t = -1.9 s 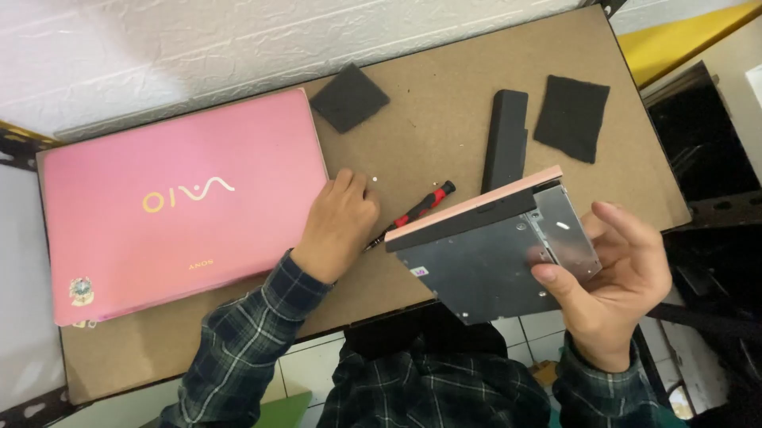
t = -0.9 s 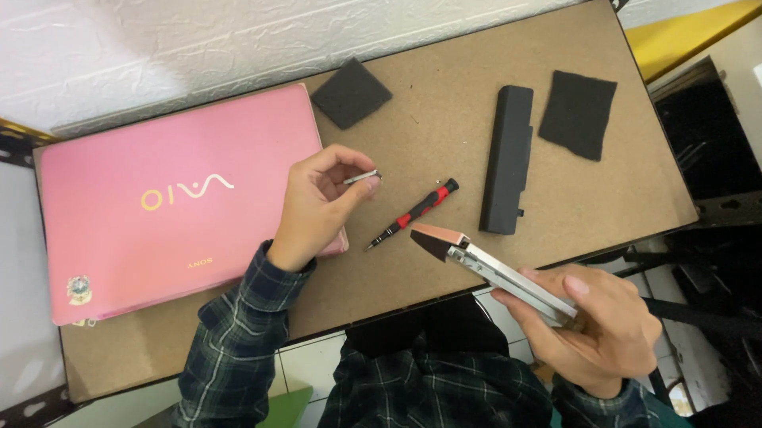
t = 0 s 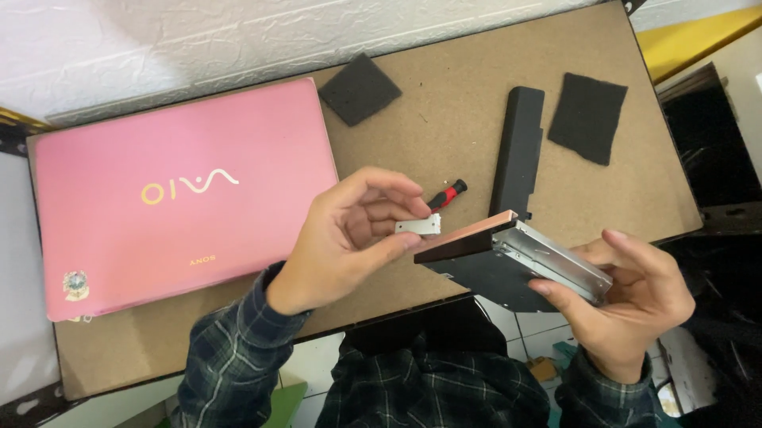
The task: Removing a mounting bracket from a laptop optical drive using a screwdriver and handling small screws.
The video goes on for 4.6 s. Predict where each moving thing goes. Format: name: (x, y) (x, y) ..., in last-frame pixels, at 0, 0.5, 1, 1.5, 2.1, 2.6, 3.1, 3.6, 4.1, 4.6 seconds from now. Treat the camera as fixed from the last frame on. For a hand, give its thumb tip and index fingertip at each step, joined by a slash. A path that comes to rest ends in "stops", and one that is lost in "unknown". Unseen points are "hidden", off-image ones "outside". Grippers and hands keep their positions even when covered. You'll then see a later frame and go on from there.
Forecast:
silver laptop optical drive with pink bezel: (514, 266) (516, 270) (521, 282) (505, 276) (491, 261) (495, 246) (489, 242) (499, 247) (491, 269) (444, 280)
small silver metal mounting bracket: (418, 226) (436, 258) (444, 268) (432, 238) hidden hidden (422, 240) hidden hidden hidden
left hand: (420, 241)/(418, 196) (437, 272)/(440, 231) (442, 276)/(440, 247) (414, 241)/(432, 243) (426, 256)/(430, 239) (437, 259)/(443, 229) (423, 261)/(446, 232) (417, 231)/(437, 241) (430, 222)/(452, 237) (409, 214)/(416, 216)
right hand: (533, 280)/(610, 227) (528, 287)/(603, 249) (526, 294)/(594, 265) (549, 273)/(590, 212) (525, 305)/(553, 235) (534, 266)/(545, 206) (521, 237)/(495, 213) (566, 256)/(574, 188) (575, 297)/(538, 227) (471, 352)/(545, 248)

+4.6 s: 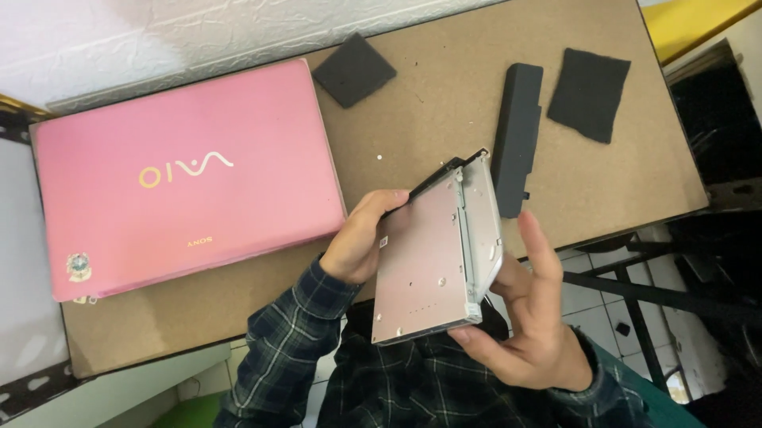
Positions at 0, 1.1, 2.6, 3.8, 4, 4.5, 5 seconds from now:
silver laptop optical drive with pink bezel: (435, 256) (456, 271) (457, 214) (455, 225) (453, 227) (498, 222) (472, 240)
small silver metal mounting bracket: hidden (398, 178) hidden hidden hidden (383, 217) (409, 225)
left hand: (403, 193)/(410, 196) (382, 172)/(402, 171) (377, 228)/(392, 233) (378, 219)/(397, 225) (379, 224)/(397, 224) (375, 224)/(362, 186) (398, 223)/(402, 225)
right hand: (458, 324)/(531, 217) (489, 285)/(477, 316) (504, 262)/(498, 260) (536, 264)/(552, 302) (530, 252)/(529, 295) (570, 186)/(535, 169) (538, 200)/(499, 187)

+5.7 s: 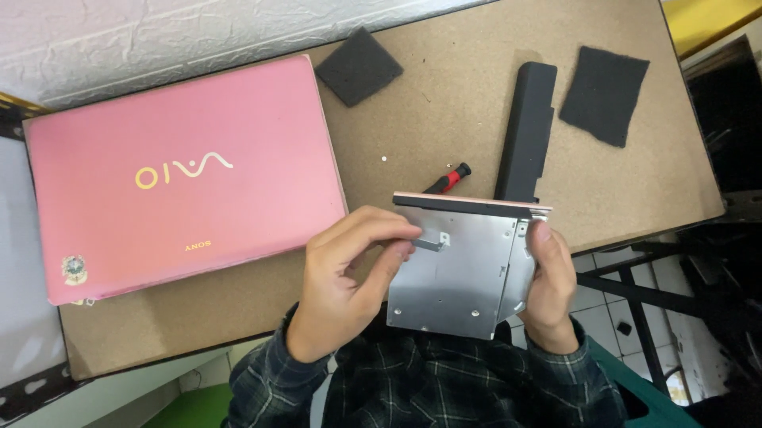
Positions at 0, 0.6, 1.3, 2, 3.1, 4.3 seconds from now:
silver laptop optical drive with pink bezel: (464, 266) (448, 280) (432, 239) (427, 243) (420, 236) (437, 215)
small silver metal mounting bracket: (430, 244) (448, 248) (410, 219) (411, 214) (435, 255) (408, 256)
left hand: (409, 241)/(418, 236) (433, 238)/(443, 236) (391, 223)/(402, 214) (388, 221)/(403, 214) (409, 256)/(418, 262) (394, 269)/(389, 264)
right hand: (541, 223)/(502, 260) (513, 229)/(505, 278) (486, 244)/(485, 184) (471, 278)/(475, 205) (482, 285)/(488, 215) (488, 272)/(490, 200)

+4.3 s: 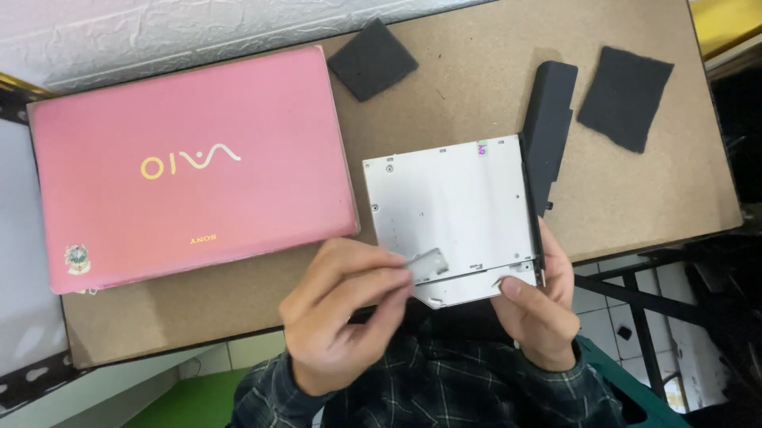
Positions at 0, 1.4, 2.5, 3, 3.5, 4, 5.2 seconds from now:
silver laptop optical drive with pink bezel: (452, 220) (473, 247) (470, 239) (486, 237) (498, 253) (489, 242) (500, 235)
small silver metal mounting bracket: (426, 265) (385, 211) (414, 205) (439, 204) (461, 223) (450, 217) (436, 259)
left hand: (410, 278)/(406, 273) (422, 251)/(420, 241) (446, 255)/(434, 230) (485, 299)/(469, 223) (500, 320)/(485, 233) (492, 302)/(471, 228) (430, 261)/(413, 243)
right hand: (505, 282)/(508, 206) (476, 251)/(477, 226) (502, 263)/(516, 205) (513, 234)/(517, 172) (512, 227)/(511, 170) (513, 232)/(509, 176) (526, 216)/(514, 173)

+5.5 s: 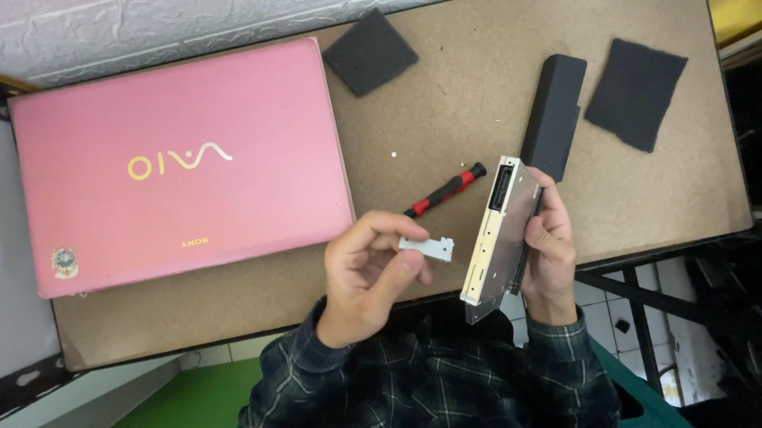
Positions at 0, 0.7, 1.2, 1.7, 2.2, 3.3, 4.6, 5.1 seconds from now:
silver laptop optical drive with pink bezel: (500, 238) (496, 190) (489, 171) (488, 160) (490, 166) (513, 162) (517, 160) (522, 163)
small silver metal mounting bracket: (426, 247) (392, 199) (384, 190) (395, 186) (427, 205) (411, 214) (426, 229) (445, 230)
left hand: (417, 254)/(425, 234) (380, 204)/(389, 179) (369, 191)/(368, 169) (376, 187)/(374, 157) (407, 200)/(406, 166) (399, 212)/(394, 187) (405, 227)/(406, 209) (430, 233)/(437, 197)
right hand: (538, 214)/(527, 172) (539, 169)/(535, 132) (525, 157)/(527, 117) (535, 140)/(534, 102) (537, 146)/(540, 111) (567, 150)/(571, 115) (569, 148)/(571, 115) (567, 150)/(562, 108)

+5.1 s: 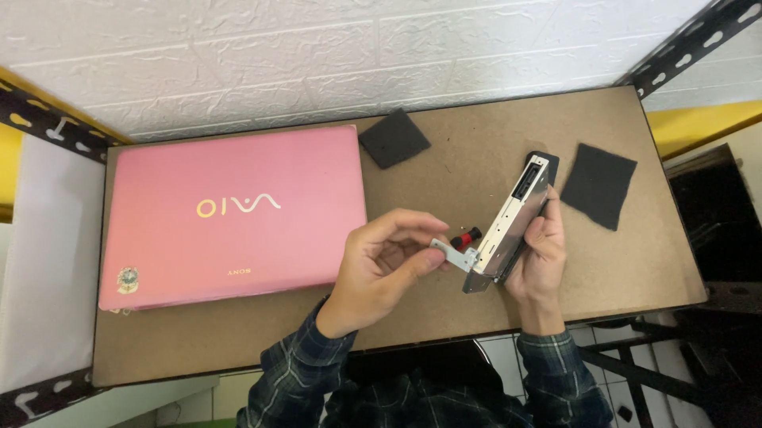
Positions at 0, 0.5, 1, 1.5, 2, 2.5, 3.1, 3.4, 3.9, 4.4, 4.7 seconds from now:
silver laptop optical drive with pink bezel: (511, 224) (515, 222) (505, 220) (494, 223) (489, 227) (492, 232) (489, 238) (486, 238) (486, 246) (489, 248) (492, 242)
small silver metal mounting bracket: (454, 254) (467, 253) (476, 269) (471, 261) (444, 244) (444, 246) (461, 262) (460, 265) (473, 272) (470, 272) (452, 262)
left hand: (443, 256)/(448, 232) (454, 263)/(455, 250) (457, 258)/(472, 259) (452, 255)/(460, 251) (427, 229)/(445, 218) (437, 247)/(442, 208) (458, 252)/(467, 236) (455, 249)/(467, 244) (464, 255)/(476, 250) (470, 267)/(469, 252) (468, 279)/(459, 245)
right hand: (544, 215)/(540, 185) (539, 212)/(530, 194) (531, 213)/(518, 192) (517, 217)/(503, 187) (518, 215)/(508, 188) (522, 211)/(515, 179) (516, 212)/(506, 180) (511, 213)/(502, 180) (502, 214)/(485, 187) (511, 214)/(501, 183) (522, 214)/(523, 183)

